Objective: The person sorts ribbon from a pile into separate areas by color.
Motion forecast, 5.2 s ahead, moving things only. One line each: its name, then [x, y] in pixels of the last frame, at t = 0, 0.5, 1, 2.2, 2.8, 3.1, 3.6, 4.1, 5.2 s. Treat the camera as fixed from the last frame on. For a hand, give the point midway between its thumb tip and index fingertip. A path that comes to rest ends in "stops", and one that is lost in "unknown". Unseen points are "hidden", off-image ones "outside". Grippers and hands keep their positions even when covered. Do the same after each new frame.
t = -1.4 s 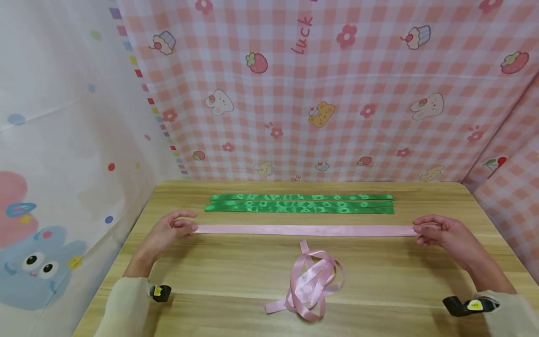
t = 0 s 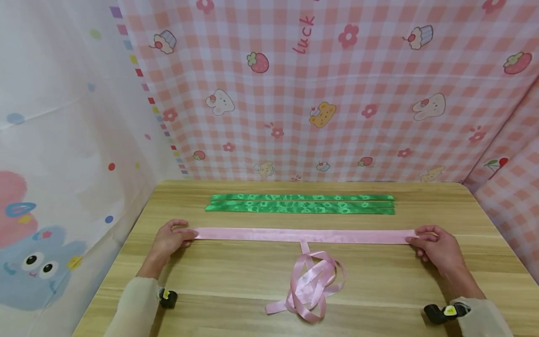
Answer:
pink satin ribbon: [316, 271] [316, 271] [316, 271] [312, 266] [313, 264] [309, 262] [313, 250] [306, 247] [302, 246]
left hand: [195, 226] [195, 225] [194, 218] [293, 252] [302, 263] [291, 250] [273, 242] [243, 235] [207, 231]
right hand: [403, 232] [404, 231] [407, 223] [317, 256] [319, 262] [330, 255] [354, 242] [363, 240] [383, 243]

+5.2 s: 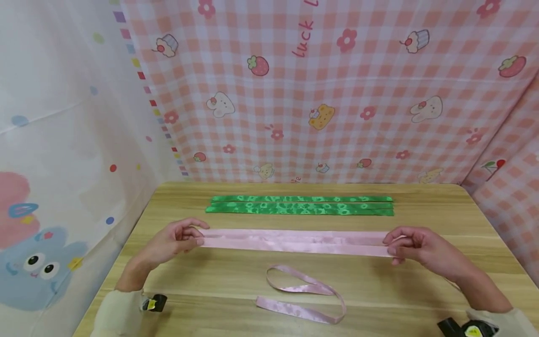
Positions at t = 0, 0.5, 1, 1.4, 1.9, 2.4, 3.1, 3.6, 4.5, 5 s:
left hand: [208, 232] [197, 231] [193, 237] [191, 240] [192, 240] [195, 238] [196, 234] [196, 234] [212, 227] [256, 244]
right hand: [382, 243] [394, 245] [404, 247] [411, 248] [414, 251] [412, 243] [410, 237] [410, 236] [390, 235] [325, 259]

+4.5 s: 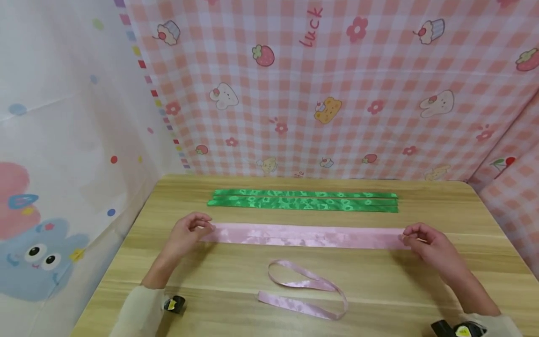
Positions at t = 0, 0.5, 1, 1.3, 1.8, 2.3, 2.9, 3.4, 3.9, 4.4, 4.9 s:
pink satin ribbon: [320, 282] [320, 282] [310, 282] [308, 283] [296, 265] [296, 260] [300, 247] [303, 253] [310, 253] [309, 250] [307, 244]
left hand: [214, 221] [258, 239] [278, 256] [278, 258] [273, 251] [260, 245] [258, 224] [252, 222] [229, 227] [211, 227] [200, 223]
right hand: [394, 233] [328, 256] [305, 263] [307, 266] [311, 261] [320, 250] [325, 246] [324, 256] [349, 254] [379, 251] [410, 245]

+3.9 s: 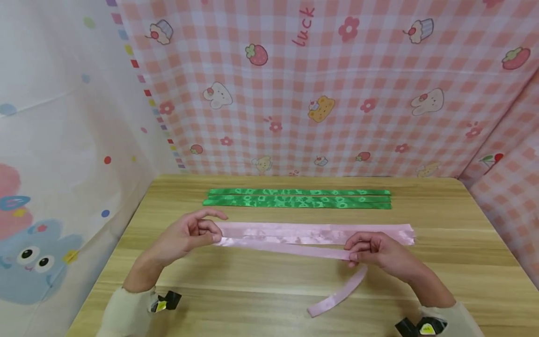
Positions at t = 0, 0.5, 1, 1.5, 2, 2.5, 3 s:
left hand: [224, 225] [206, 226] [196, 223] [194, 233] [192, 238] [189, 237] [189, 234]
right hand: [344, 250] [373, 247] [403, 241] [414, 245] [413, 251] [407, 248] [406, 243]

